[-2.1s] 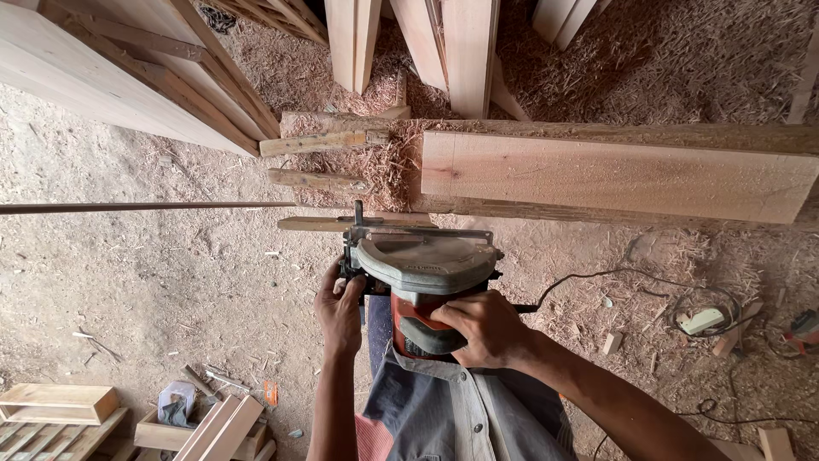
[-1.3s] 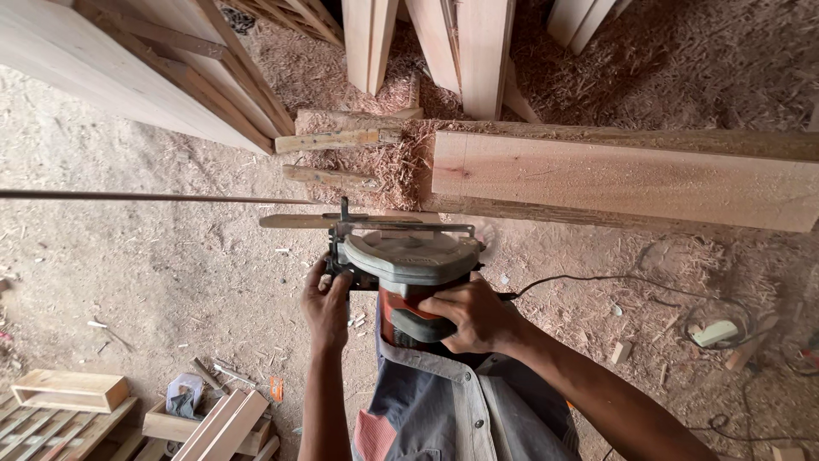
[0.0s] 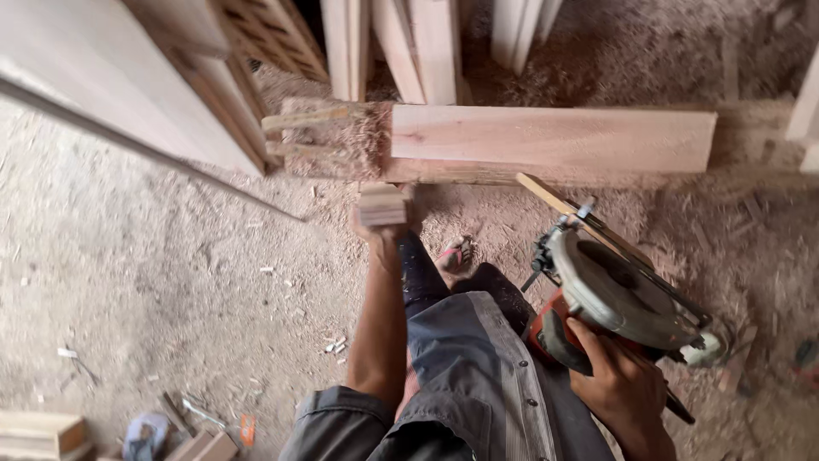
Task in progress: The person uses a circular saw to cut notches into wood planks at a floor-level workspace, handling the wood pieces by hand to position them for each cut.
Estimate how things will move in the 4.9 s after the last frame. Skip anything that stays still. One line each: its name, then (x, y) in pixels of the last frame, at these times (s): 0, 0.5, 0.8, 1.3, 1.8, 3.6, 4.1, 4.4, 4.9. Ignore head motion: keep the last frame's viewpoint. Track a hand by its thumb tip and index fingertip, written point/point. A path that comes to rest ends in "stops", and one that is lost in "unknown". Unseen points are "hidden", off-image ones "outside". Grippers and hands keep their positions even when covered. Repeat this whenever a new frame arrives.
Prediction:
red and grey circular saw: (612, 302) (591, 270) (592, 264) (611, 270) (609, 279) (600, 276) (603, 278) stops
wood plank with slotted ends: (384, 209) (286, 277) (251, 287) (287, 278) (281, 304) (324, 298) (172, 264) (204, 245) (313, 278)
left hand: (353, 193)/(372, 168) (365, 264)/(342, 259) (324, 254)/(296, 274) (322, 253)/(313, 256) (305, 318)/(301, 275) (280, 294)/(310, 264) (227, 286)/(249, 248) (242, 278)/(268, 237) (310, 266)/(321, 258)
right hand: (580, 358)/(575, 320) (584, 325)/(569, 291) (582, 315)/(569, 286) (590, 326)/(581, 277) (591, 323)/(589, 274) (596, 307)/(590, 262) unknown

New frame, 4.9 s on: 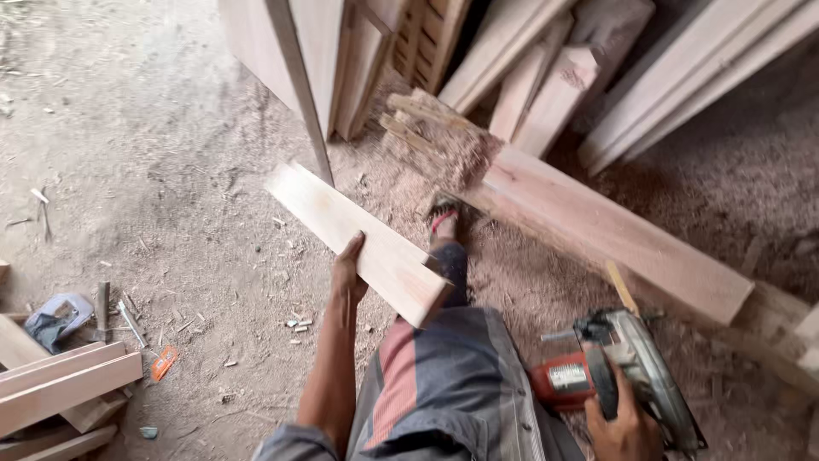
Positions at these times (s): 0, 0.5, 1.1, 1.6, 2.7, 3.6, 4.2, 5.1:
red and grey circular saw: (619, 374) (616, 396) (612, 415) (597, 349) (540, 313) (539, 314) (542, 315) (551, 312)
wood plank with slotted ends: (358, 243) (432, 236) (457, 207) (445, 201) stops
left hand: (362, 232)/(366, 231) (433, 224)/(434, 227) (454, 180)/(461, 189) (457, 230)/(457, 233) (477, 259)/(469, 271) (478, 274)/(474, 282) (480, 272)/(478, 281) (510, 262)/(474, 285)
right hand: (594, 400)/(613, 359) (583, 422)/(611, 383) (574, 437)/(598, 398) (585, 394)/(606, 360) (540, 354)/(552, 315) (543, 362)/(554, 321) (545, 367)/(556, 322) (546, 358)/(557, 317)

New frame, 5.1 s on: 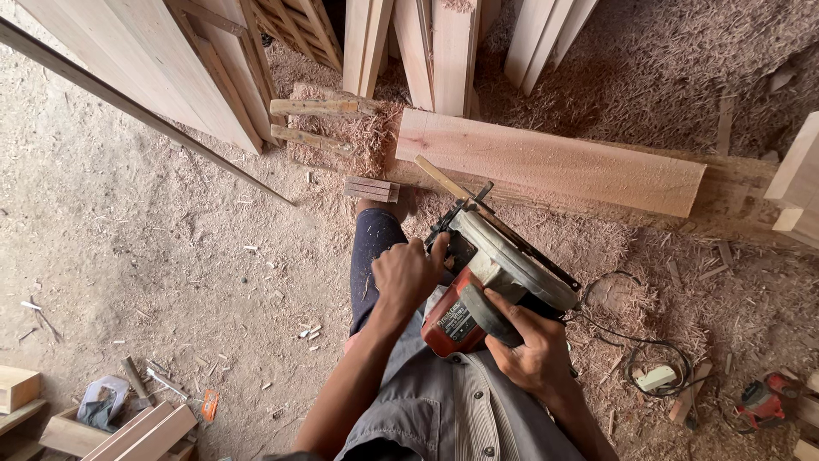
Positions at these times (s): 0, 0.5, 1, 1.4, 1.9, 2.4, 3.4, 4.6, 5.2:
red and grey circular saw: (493, 279) (490, 276) (445, 249) (429, 233) (420, 237) (409, 243) (371, 232) (555, 291) (554, 302)
wood plank with slotted ends: (371, 190) (371, 190) (371, 190) (371, 190) (371, 190) (371, 190) (371, 190) (379, 199) (396, 199)
left hand: (443, 240)/(417, 273) (433, 254)/(425, 245) (391, 226)/(362, 204) (372, 230)/(363, 208) (361, 234)/(354, 213) (351, 235)/(342, 216) (314, 226)/(305, 208) (355, 181)/(381, 166) (373, 175)/(379, 185)
right hand: (496, 329)/(492, 289) (494, 332)/(487, 285) (453, 290)/(438, 251) (440, 271)/(436, 255) (431, 289)/(425, 257) (428, 293)/(418, 262) (386, 280)/(377, 248) (533, 350)/(528, 307) (538, 371)/(522, 320)

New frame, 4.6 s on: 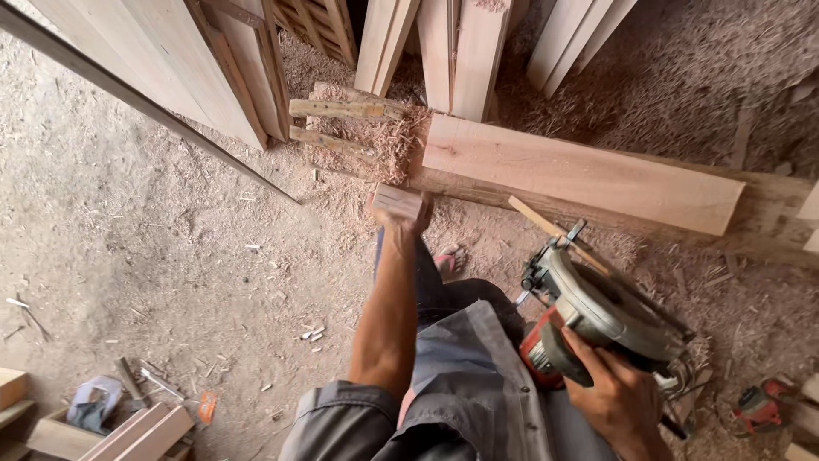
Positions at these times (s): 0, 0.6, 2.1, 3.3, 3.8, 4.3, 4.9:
red and grey circular saw: (595, 311) (590, 321) (458, 250) (418, 248) (395, 241) (459, 257) (592, 335)
left hand: (375, 186)/(403, 171) (395, 180)/(400, 190) (396, 245)/(385, 222) (359, 240)/(346, 219) (334, 236)/(321, 214) (317, 230)/(352, 226) (363, 199)/(388, 174)
right hand: (569, 371)/(567, 328) (572, 392)/(558, 340) (476, 303)/(473, 273) (442, 305)/(434, 270) (417, 294)/(399, 251) (478, 354)/(460, 292) (556, 399)/(544, 334)

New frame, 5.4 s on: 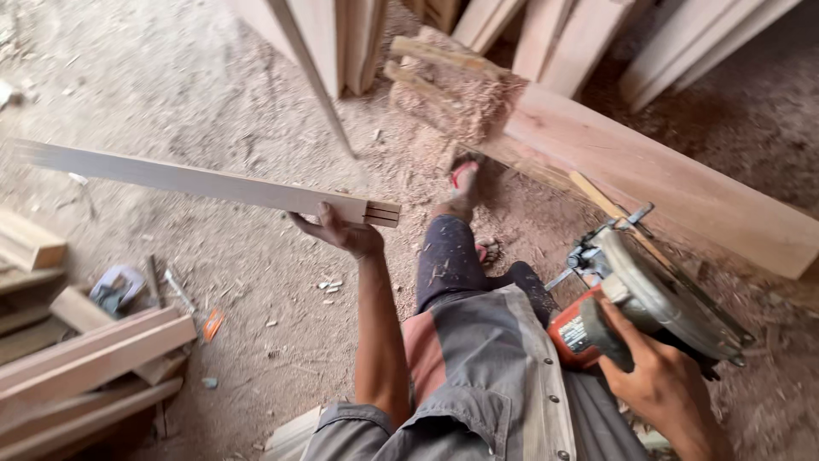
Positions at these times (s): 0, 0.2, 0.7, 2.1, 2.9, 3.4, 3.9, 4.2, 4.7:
red and grey circular saw: (640, 305) (633, 301) (645, 323) (602, 259) (522, 217) (515, 213) (485, 205) (479, 199) (450, 177)
wood plank with slotted ends: (218, 186) (183, 204) (321, 184) (469, 158) stops
left hand: (322, 209)/(288, 204) (263, 217)/(227, 200) (306, 182)/(274, 166) (475, 181)/(438, 142) (464, 194)/(456, 171) (458, 191)/(451, 170) (426, 185)/(420, 164) (419, 178)/(413, 157) (385, 160)/(379, 141)
right hand: (602, 354)/(605, 294) (599, 351)/(602, 293) (607, 367)/(621, 314) (589, 303)/(596, 272) (532, 260)/(537, 242) (522, 262)/(526, 240) (500, 259)/(500, 229) (490, 250)/(488, 217) (463, 218)/(461, 167)

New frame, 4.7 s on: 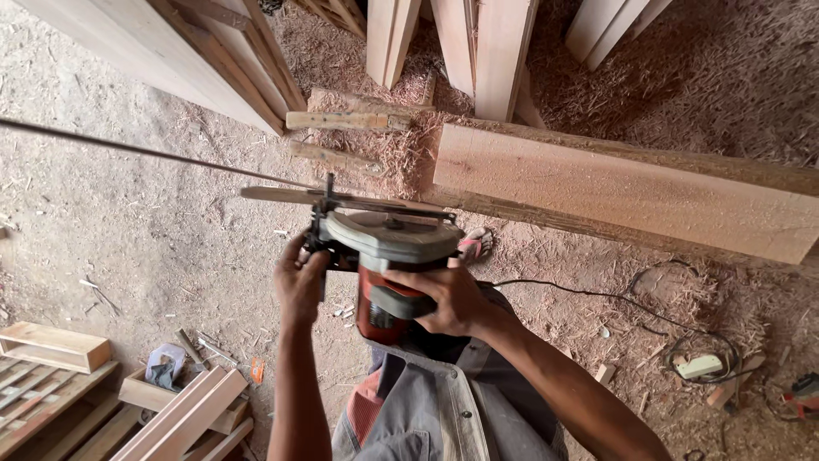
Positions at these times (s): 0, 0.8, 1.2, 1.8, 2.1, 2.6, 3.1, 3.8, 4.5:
red and grey circular saw: (390, 259) (611, 368) (613, 365) (605, 355) (516, 311) (489, 279) (471, 283) (447, 280) (429, 273)
wood plank with slotted ends: (416, 206) (420, 218) (426, 224) (408, 210) stops
left hand: (324, 254)/(313, 229) (408, 207)/(422, 199) (410, 214)/(414, 223) (373, 177)/(385, 193) (422, 266)/(408, 229) (423, 269)/(411, 241) (406, 272)/(396, 244) (385, 267)/(373, 242) (364, 264)/(351, 238)
right hand: (410, 313)/(388, 274) (590, 421)/(584, 382) (591, 422)/(588, 380) (582, 407)/(587, 373) (524, 362)/(520, 328) (503, 333)/(503, 317) (494, 351)/(484, 319) (474, 345)/(463, 311) (452, 335)/(438, 306)

